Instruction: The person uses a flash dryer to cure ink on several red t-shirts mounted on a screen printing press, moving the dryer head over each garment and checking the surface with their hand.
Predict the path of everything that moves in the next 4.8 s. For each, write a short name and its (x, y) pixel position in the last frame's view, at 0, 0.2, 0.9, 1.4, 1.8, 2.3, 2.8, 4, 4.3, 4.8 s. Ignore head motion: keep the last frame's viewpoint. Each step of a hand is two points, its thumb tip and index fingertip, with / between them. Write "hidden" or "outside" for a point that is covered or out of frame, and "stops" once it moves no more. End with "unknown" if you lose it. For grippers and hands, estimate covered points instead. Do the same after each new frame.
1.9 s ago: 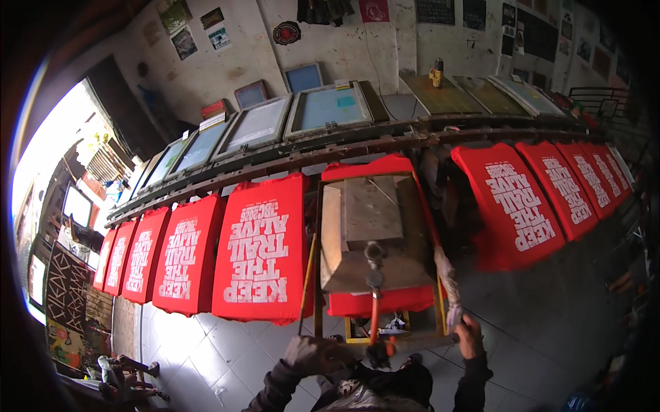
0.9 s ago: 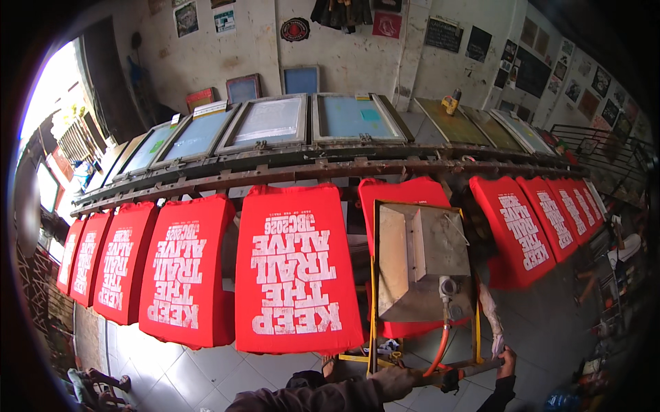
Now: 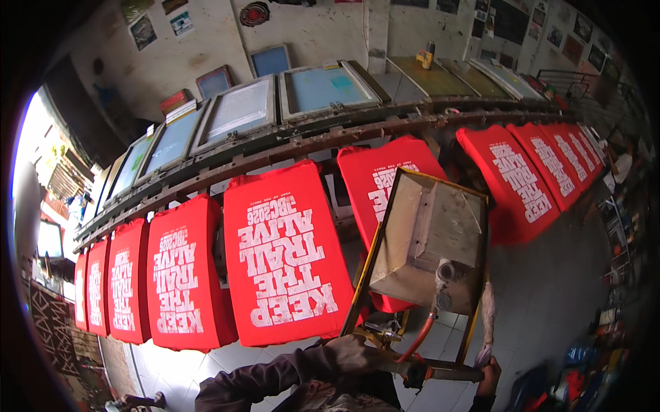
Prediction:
metal flash dryer with yellow frame: (431, 254) (428, 260) (439, 275) (441, 278) (439, 274) (442, 279) (430, 268) (409, 278) (405, 283) (418, 294)
left hand: (367, 363)/(388, 353) (355, 366)/(370, 360) (377, 212)/(382, 193) (377, 221)/(384, 202) (376, 206)/(382, 186) (377, 206)/(384, 187) (358, 338)/(368, 302) (371, 400)/(356, 384) (365, 406)/(355, 389) (369, 411)/(355, 399)
right hand: (485, 365)/(483, 365) (470, 378)/(468, 376) (468, 391)/(467, 388) (470, 396)/(468, 395) (465, 396)/(464, 391) (468, 404)/(470, 396) (459, 386)/(458, 380) (467, 366)/(463, 365) (462, 375)/(459, 372) (465, 395)/(468, 395)

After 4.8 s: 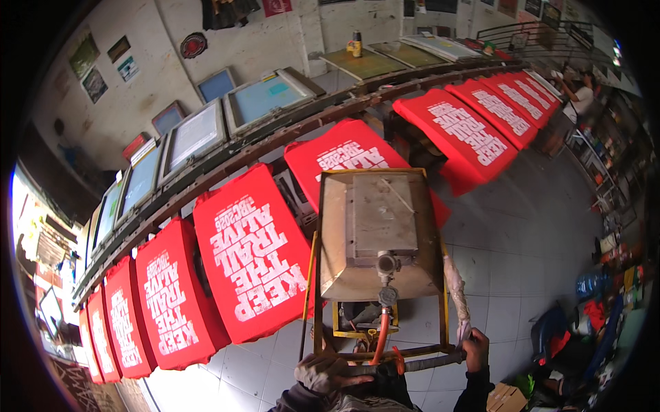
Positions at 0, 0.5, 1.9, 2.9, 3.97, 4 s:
metal flash dryer with yellow frame: (379, 250) (411, 246) (466, 256) (466, 257) (420, 238) (419, 240)
left hand: (364, 378)/(345, 367) (379, 366)/(371, 345) (356, 232)/(350, 205) (360, 270)/(373, 247) (353, 313)/(351, 314) (350, 316)/(347, 317)
right hand: (465, 344)/(468, 344) (478, 351)/(477, 352) (483, 358)/(483, 358) (487, 360)/(490, 357) (472, 336)/(474, 319) (469, 338)/(472, 321)

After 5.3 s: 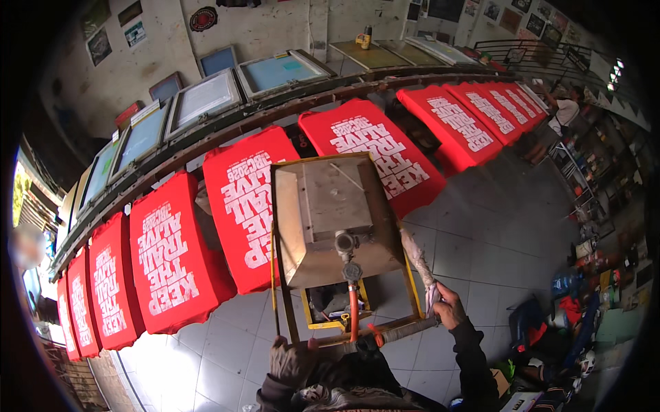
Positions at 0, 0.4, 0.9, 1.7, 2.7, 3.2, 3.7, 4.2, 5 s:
metal flash dryer with yellow frame: (336, 233) (312, 239) (280, 229) (277, 191) (276, 168) (268, 159) stops
left hand: (315, 344)/(311, 352) (307, 356)/(311, 365) (313, 339)/(313, 350) (339, 284)/(321, 288) (352, 245)/(332, 253) (346, 226)/(328, 235) stops
right hand: (437, 305)/(430, 289) (425, 296)/(417, 279) (407, 254)/(394, 238) (401, 196)/(388, 185) (382, 159)/(369, 156) (369, 142)/(354, 140) (368, 144)/(354, 139) (366, 145)/(353, 142) (364, 143)/(349, 138)

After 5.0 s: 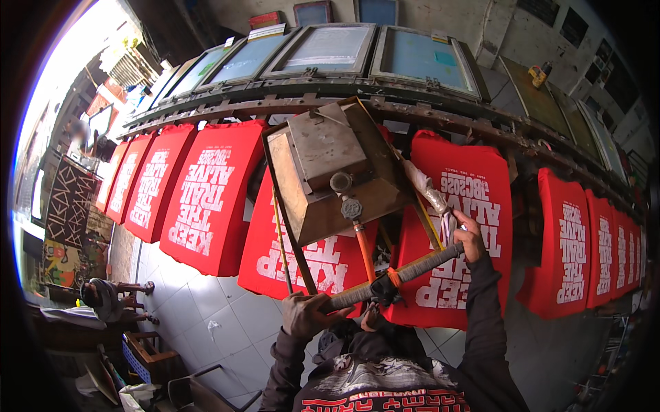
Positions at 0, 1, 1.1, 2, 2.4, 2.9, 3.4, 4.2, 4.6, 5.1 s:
metal flash dryer with yellow frame: (335, 179) (335, 181) (335, 182) (335, 181) (333, 183) (330, 179) (323, 178) (331, 197) (340, 216) (318, 235)
small white paper scrap: hidden hidden hidden hidden (474, 223) (368, 166) (366, 157) (455, 240) (465, 278) (416, 323)
left hand: (349, 313)/(325, 311) (347, 309)/(321, 309) (348, 308)/(322, 308) (348, 304)/(323, 305) (350, 306)/(325, 306) (353, 306)/(329, 307) (352, 308)/(329, 308) (350, 330)/(334, 319) (345, 356)/(333, 344) (282, 362)/(274, 346)
right hand: (456, 232)/(447, 208) (453, 230)/(450, 221) (453, 229)/(452, 235) (454, 228)/(450, 208) (466, 223)/(467, 200) (371, 165)/(369, 160) (374, 154)/(372, 153) (451, 239)/(458, 233) (459, 280)/(466, 276) (412, 324)/(421, 320)

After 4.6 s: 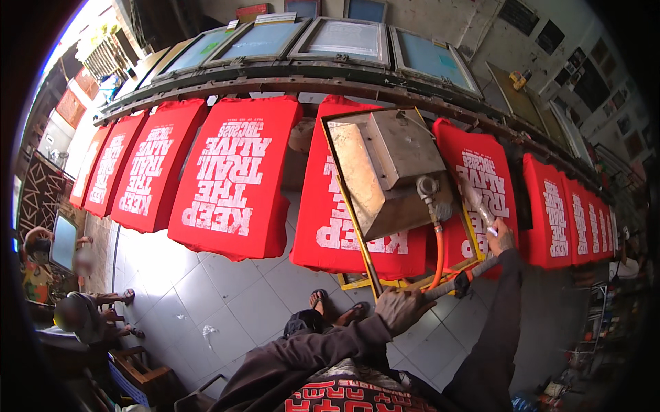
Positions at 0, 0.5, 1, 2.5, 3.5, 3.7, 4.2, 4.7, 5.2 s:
metal flash dryer with yellow frame: (395, 183) (389, 198) (376, 209) (356, 176) (349, 166) (347, 164) (349, 163) (355, 147) (354, 144)
small white paper scrap: (493, 231) (468, 270) (448, 313) (386, 307) (376, 295) (374, 292) (368, 287) (376, 263) (381, 255)
left hand: (433, 304)/(412, 300) (375, 330)/(358, 318) (324, 341)/(319, 331) (247, 259)/(248, 252) (246, 242)/(255, 234) (246, 244)/(256, 233) (247, 233)/(247, 222) (258, 207)/(258, 194) (262, 200)/(271, 186)
right hand: (488, 233)/(494, 229) (465, 271)/(473, 265) (443, 316)/(451, 314) (380, 308)/(388, 308) (371, 295)/(379, 297) (369, 293)/(377, 294) (364, 287)/(372, 288) (371, 263)/(381, 265) (375, 254)/(387, 255)

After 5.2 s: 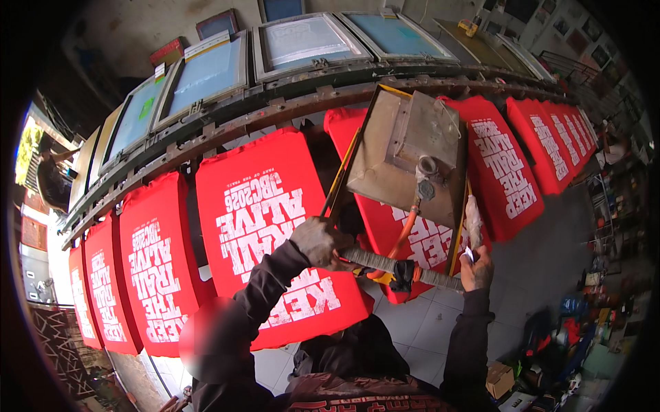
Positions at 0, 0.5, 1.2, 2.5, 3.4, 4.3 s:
metal flash dryer with yellow frame: (411, 164) (413, 164) (412, 172) (413, 192) (439, 249) (441, 262)
small white paper scrap: (468, 254) (467, 249) (465, 253) (455, 255) (478, 325) hidden
left hand: (349, 266)/(349, 245) (346, 260)/(341, 236) (351, 281)/(337, 263) (365, 312)/(337, 299) (387, 379)/(376, 358) (379, 173)/(380, 153)
right hand: (463, 256)/(473, 252) (458, 252)/(468, 248) (458, 256)/(468, 253) (451, 258)/(464, 250) (475, 326)/(484, 323) (479, 370)/(486, 365)

